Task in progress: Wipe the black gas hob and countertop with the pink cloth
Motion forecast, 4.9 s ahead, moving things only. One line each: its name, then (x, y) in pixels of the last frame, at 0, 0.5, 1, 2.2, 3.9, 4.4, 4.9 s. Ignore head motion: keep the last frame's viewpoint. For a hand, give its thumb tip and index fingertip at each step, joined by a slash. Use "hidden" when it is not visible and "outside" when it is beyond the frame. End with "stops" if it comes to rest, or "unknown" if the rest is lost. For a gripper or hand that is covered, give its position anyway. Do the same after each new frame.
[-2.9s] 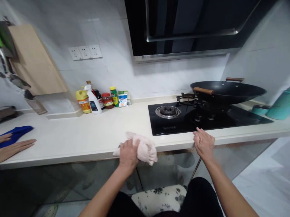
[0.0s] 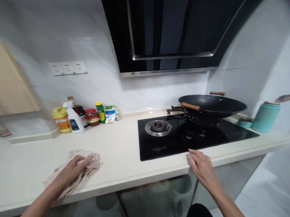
pink cloth: (79, 169) (117, 144) (123, 127) (99, 148) hidden (160, 116) (174, 121)
left hand: (91, 159)/(86, 162) (123, 145)/(120, 137) (132, 124)/(126, 121) (106, 145)/(102, 140) unknown
right hand: (189, 157)/(187, 157) (185, 152)/(185, 150) (183, 153)/(183, 147) (185, 151)/(184, 148) unknown

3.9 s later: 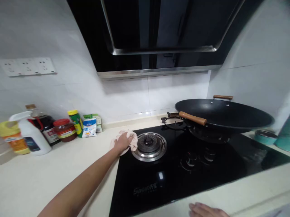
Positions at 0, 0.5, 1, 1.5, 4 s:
pink cloth: hidden (153, 127) (170, 136) (173, 147) (177, 141)

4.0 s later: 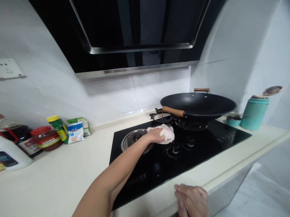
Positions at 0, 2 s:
pink cloth: (163, 134) (121, 174)
right hand: (181, 196)/(175, 194) (114, 176)/(122, 160)

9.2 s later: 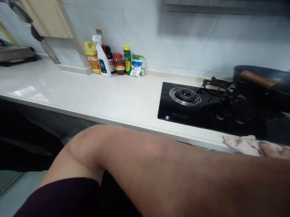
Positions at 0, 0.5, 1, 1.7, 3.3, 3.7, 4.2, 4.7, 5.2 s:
pink cloth: hidden (214, 135) (182, 120) (188, 112) hidden (230, 102) (259, 116) outside (264, 128)

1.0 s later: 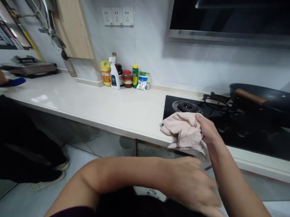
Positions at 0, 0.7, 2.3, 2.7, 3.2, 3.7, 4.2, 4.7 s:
pink cloth: (185, 131) (190, 123) hidden (228, 115) (257, 130) outside (264, 140) (169, 125)
left hand: (205, 204)/(200, 196) (154, 120)/(157, 119) (155, 121)/(154, 120) (156, 119)/(153, 119) unknown
right hand: (194, 116)/(190, 118) (185, 121)/(184, 119) unknown

